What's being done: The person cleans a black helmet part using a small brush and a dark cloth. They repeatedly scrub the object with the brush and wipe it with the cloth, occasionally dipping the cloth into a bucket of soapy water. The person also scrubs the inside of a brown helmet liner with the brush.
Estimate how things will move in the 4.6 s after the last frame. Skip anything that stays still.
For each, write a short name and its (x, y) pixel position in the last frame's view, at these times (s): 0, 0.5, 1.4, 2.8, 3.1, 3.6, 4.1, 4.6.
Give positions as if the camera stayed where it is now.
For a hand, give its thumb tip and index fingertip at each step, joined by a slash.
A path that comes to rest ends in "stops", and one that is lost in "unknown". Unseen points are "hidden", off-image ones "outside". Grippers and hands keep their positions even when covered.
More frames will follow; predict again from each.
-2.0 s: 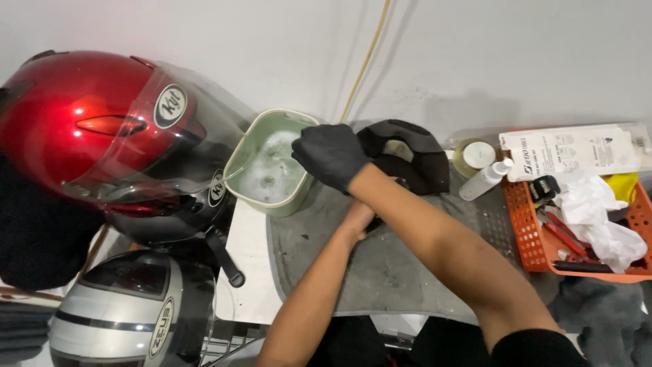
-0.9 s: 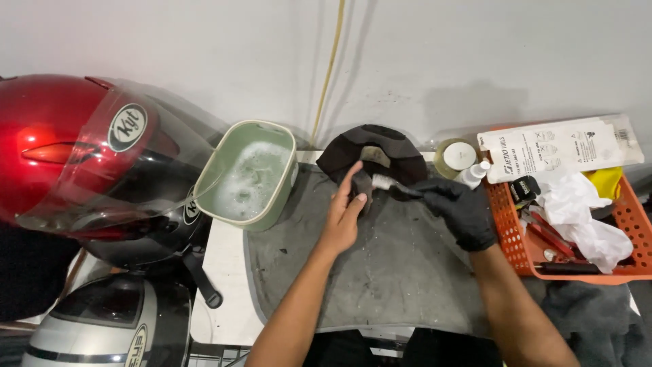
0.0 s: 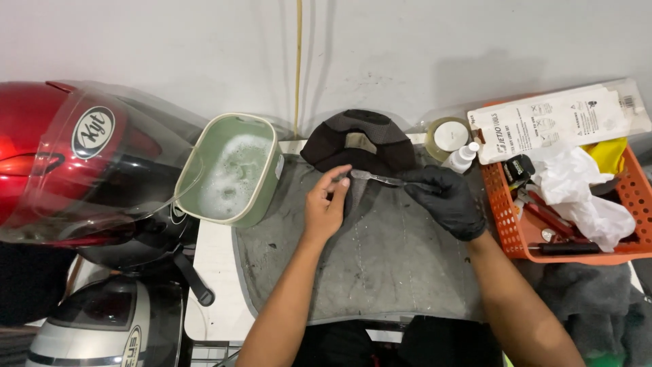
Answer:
small clear toothbrush: (379, 178) (378, 182) (380, 195) (380, 184) (378, 195) (379, 186) (372, 189) (372, 192)
left hand: (345, 182)/(348, 166) (339, 180)/(344, 168) (341, 182)/(349, 171) (339, 181)/(347, 172) (337, 179)/(345, 168) (331, 177)/(338, 166) stops
right hand: (403, 186)/(400, 173) (406, 194)/(403, 183) (402, 201)/(400, 188) (404, 192)/(404, 181) (402, 199)/(401, 187) (403, 197)/(400, 181) (393, 195)/(391, 186) (397, 203)/(396, 190)

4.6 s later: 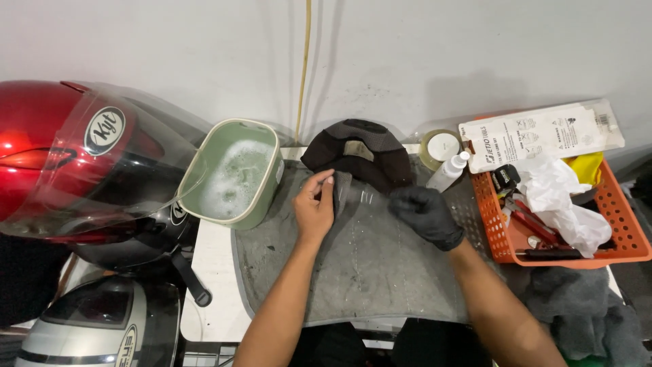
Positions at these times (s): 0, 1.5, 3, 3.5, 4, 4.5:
small clear toothbrush: (369, 198) (374, 197) (381, 186) (376, 193) (383, 196) (380, 179)
black and grey helmet cheek pad: (340, 195) (346, 200) (351, 212) (353, 215) (353, 214) (348, 208)
left hand: (329, 178)/(334, 169) (335, 184)/(343, 176) (344, 191)/(353, 193) (345, 193)/(354, 202) (343, 193)/(352, 203) (338, 187)/(347, 195)
right hand: (393, 208)/(392, 196) (394, 203)/(395, 189) (405, 191)/(404, 185) (397, 198)/(397, 191) (404, 196)/(405, 190) (403, 190)/(403, 180)

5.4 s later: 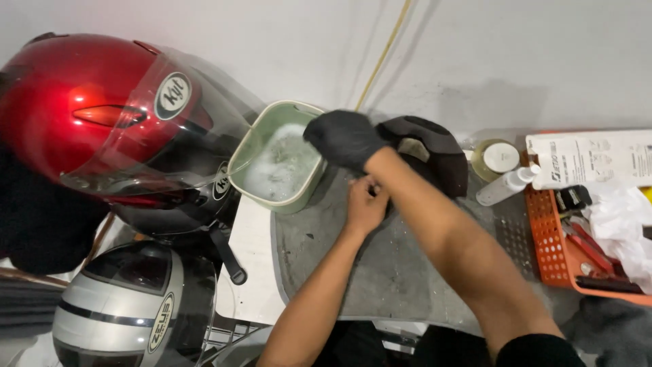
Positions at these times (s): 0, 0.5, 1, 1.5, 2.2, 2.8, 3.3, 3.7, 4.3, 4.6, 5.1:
small clear toothbrush: (420, 185) (412, 189) (419, 188) (419, 188) (428, 184) (426, 187) (423, 198) (424, 197) (423, 191) (422, 185) (416, 203)
black and grey helmet cheek pad: (374, 191) (380, 180) (388, 188) (390, 193) stops
left hand: (388, 186)/(385, 191) (374, 171)/(373, 157) (380, 176)/(382, 165) (385, 177)/(392, 167) (388, 179)/(396, 171) (385, 178)/(392, 168) (386, 180)/(394, 170) (387, 180)/(396, 172) (381, 178)/(389, 166) stops
right hand: (307, 135)/(311, 138) (439, 197)/(435, 184) (441, 201)/(439, 188) (446, 205)/(444, 190) (454, 195)/(455, 181) (448, 197)/(447, 186) (441, 203)/(441, 192) (442, 203)/(441, 191) (444, 200)/(443, 189) (443, 199)/(442, 187) (432, 216)/(431, 200)

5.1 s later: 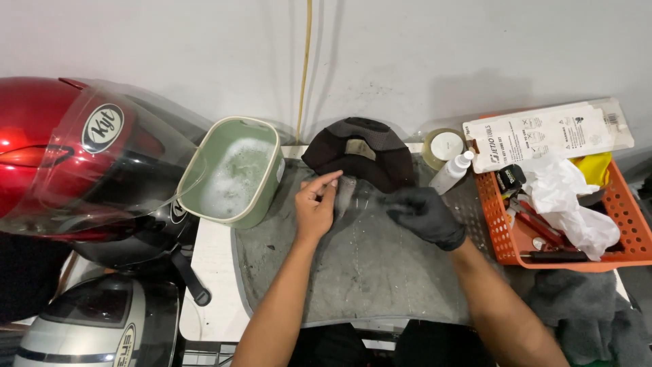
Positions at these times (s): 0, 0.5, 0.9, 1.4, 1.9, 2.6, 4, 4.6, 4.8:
small clear toothbrush: (369, 204) (373, 196) (375, 195) (370, 202) (362, 211) (359, 197) (352, 199) (361, 182) (358, 189)
black and grey helmet cheek pad: (342, 199) (341, 198) (341, 198) (341, 197) (335, 192) (336, 194) (325, 176) (327, 183) (328, 183)
left hand: (333, 184)/(340, 172) (329, 183)/(336, 171) (329, 183)/(336, 171) (331, 181)/(337, 171) (323, 179)/(331, 169) (324, 182)/(332, 171) (324, 169)/(312, 147) (321, 173)/(317, 155) (320, 174)/(317, 156)
right hand: (386, 215)/(383, 199) (394, 202)/(391, 190) (395, 201)/(392, 189) (393, 204)/(389, 195) (387, 217)/(384, 203) (385, 206)/(382, 191) (380, 205)/(378, 189) (382, 193)/(380, 181) (382, 199)/(381, 186)

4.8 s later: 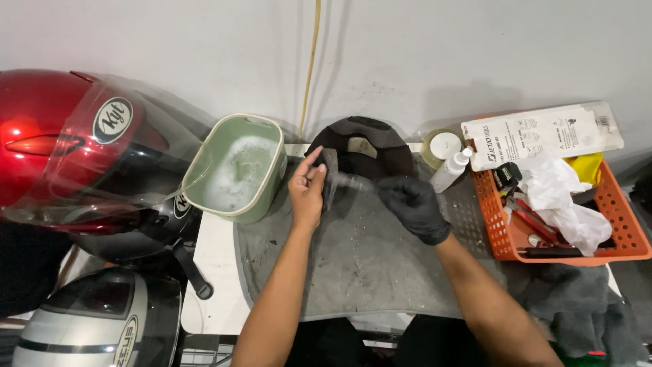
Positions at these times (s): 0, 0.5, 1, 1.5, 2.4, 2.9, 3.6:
small clear toothbrush: (359, 183) (358, 182) (352, 204) (356, 198) (367, 190) (369, 186) (371, 171)
black and grey helmet cheek pad: (329, 177) (330, 177) (329, 177) (332, 180) (342, 191) stops
left hand: (321, 169)/(318, 151) (324, 168)/(319, 150) (322, 166)/(317, 149) (325, 170)/(321, 153) (338, 179)/(339, 161) (336, 179)/(337, 164) (337, 181)/(338, 167)
right hand: (382, 194)/(381, 181) (382, 193)/(381, 180) (373, 207)/(371, 194) (379, 200)/(378, 190) (389, 194)/(390, 184) (391, 186)/(392, 178) (394, 178)/(391, 170)

